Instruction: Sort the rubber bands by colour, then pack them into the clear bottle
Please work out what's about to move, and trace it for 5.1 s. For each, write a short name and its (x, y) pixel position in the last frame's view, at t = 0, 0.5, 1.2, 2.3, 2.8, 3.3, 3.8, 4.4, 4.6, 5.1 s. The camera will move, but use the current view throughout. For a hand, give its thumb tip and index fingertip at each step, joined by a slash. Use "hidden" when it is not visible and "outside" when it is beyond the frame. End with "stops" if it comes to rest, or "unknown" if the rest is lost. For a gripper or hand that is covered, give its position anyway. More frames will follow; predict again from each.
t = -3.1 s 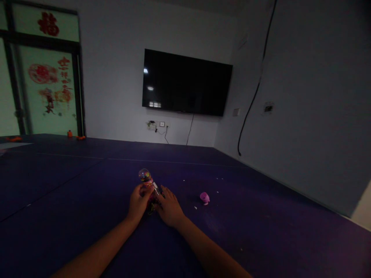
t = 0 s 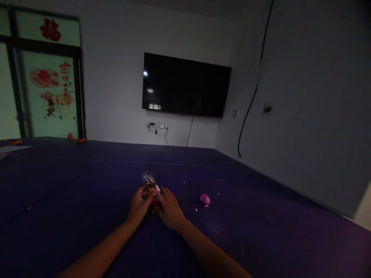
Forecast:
clear plastic bottle: (151, 185) (144, 183) (143, 180) (150, 184) (144, 182) (150, 181) (146, 180) (151, 183) (151, 183) (144, 181)
left hand: (156, 190)/(153, 187) (150, 187)/(144, 186) (149, 186)/(143, 181) (155, 189)/(151, 186) (149, 187)/(143, 183) (154, 190)/(148, 181) (151, 188)/(144, 182) (154, 189)/(151, 185) (155, 190)/(153, 185) (149, 187)/(143, 182)
right hand: (156, 208)/(155, 192) (156, 209)/(153, 196) (159, 203)/(155, 197) (157, 210)/(154, 192) (156, 208)/(154, 200) (165, 194)/(161, 200) (162, 197)/(159, 195) (153, 212)/(154, 190) (153, 212)/(154, 190) (154, 212)/(152, 196)

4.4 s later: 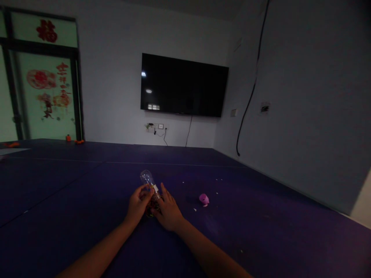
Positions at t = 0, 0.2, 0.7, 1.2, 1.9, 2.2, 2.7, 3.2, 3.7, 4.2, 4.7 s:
clear plastic bottle: (150, 184) (150, 184) (143, 182) (147, 181) (140, 179) (134, 182) (154, 188) (180, 172) (195, 184) (193, 186) (193, 187)
bunch of multicoloured rubber bands: (151, 206) (152, 206) (150, 205) (152, 206) (152, 205) (154, 209) (154, 209) (161, 203) (161, 202) (161, 202) (156, 204)
left hand: (153, 189)/(150, 186) (154, 190)/(152, 186) (148, 188)/(142, 183) (151, 190)/(145, 181) (146, 187)/(139, 181) (138, 185)/(135, 184) (156, 194)/(151, 186) (159, 198)/(160, 196) (162, 204)/(163, 198) (162, 202)/(163, 197) (146, 189)/(148, 188)
right hand: (152, 212)/(153, 191) (152, 213)/(153, 191) (153, 213)/(151, 197) (158, 204)/(156, 198) (158, 205)/(155, 195) (165, 197)/(159, 194) (159, 202)/(159, 186) (184, 178)/(187, 175) (193, 175)/(197, 167) (193, 178)/(195, 169) (190, 177)/(195, 166)

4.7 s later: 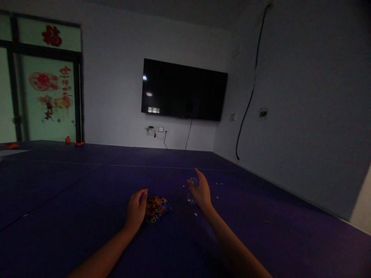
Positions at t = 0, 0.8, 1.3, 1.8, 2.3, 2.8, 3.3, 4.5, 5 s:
left hand: (146, 192)/(148, 191) (149, 211)/(153, 208) (148, 210)/(150, 210) (151, 217)/(158, 212) (150, 215)/(154, 207) (152, 216)/(151, 203) (148, 212)/(152, 206) (149, 211)/(149, 201) (149, 211)/(149, 202)
right hand: (190, 181)/(195, 170) (159, 215)/(153, 203) (163, 210)/(157, 211) (164, 211)/(160, 216) (159, 214)/(154, 208) (162, 211)/(159, 207) (164, 210)/(159, 202) (169, 208)/(168, 195) (154, 220)/(155, 202)

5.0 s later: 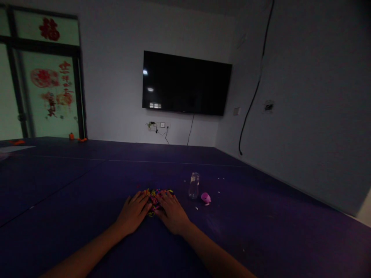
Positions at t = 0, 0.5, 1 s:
left hand: (151, 205)/(151, 196) (147, 199)/(147, 189) (142, 192)/(143, 188)
right hand: (155, 213)/(156, 196) (156, 212)/(157, 197) (160, 205)/(163, 194)

